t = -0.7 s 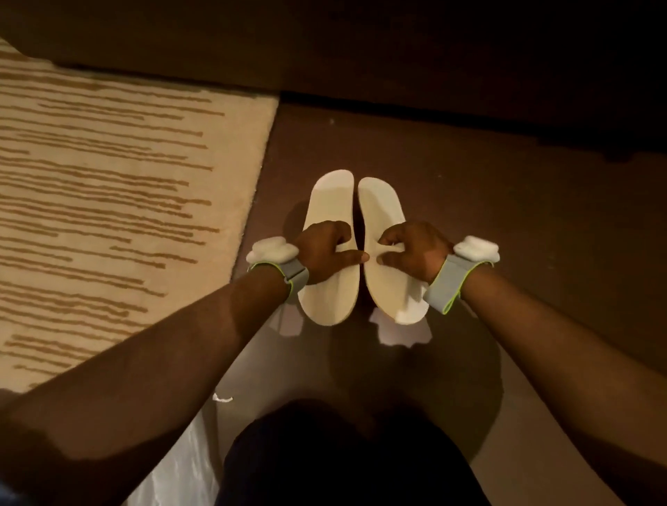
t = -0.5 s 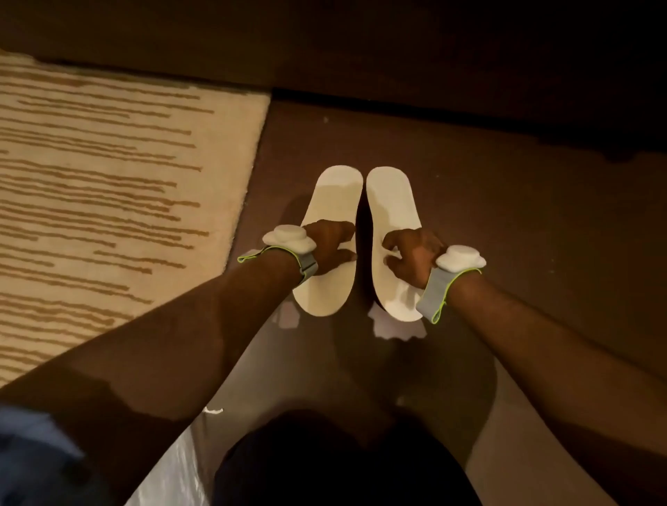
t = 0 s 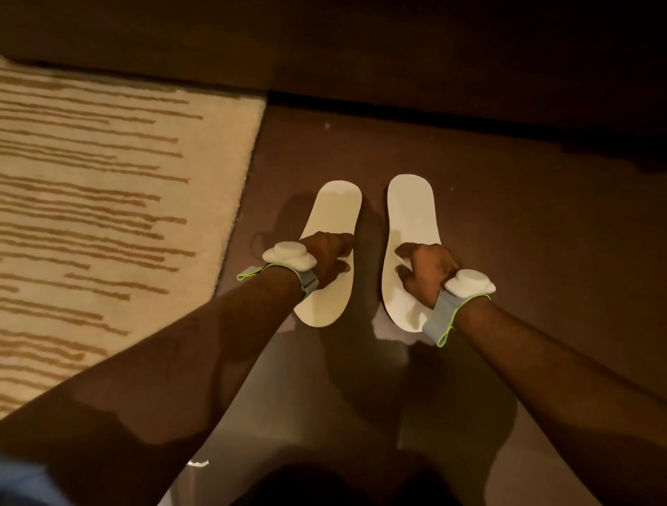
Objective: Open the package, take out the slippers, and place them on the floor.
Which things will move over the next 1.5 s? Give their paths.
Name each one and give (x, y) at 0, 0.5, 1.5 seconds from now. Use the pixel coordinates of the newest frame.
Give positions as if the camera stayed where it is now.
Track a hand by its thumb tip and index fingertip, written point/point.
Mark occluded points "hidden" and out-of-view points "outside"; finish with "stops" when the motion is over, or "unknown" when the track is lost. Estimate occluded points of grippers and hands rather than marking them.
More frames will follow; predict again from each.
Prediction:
white slipper: (329, 252) (333, 233) (334, 232)
left hand: (347, 263)/(343, 254) (348, 243)/(345, 235) (343, 242)/(346, 232)
right hand: (399, 267)/(397, 250) (397, 259)/(394, 246) (391, 256)/(396, 229)

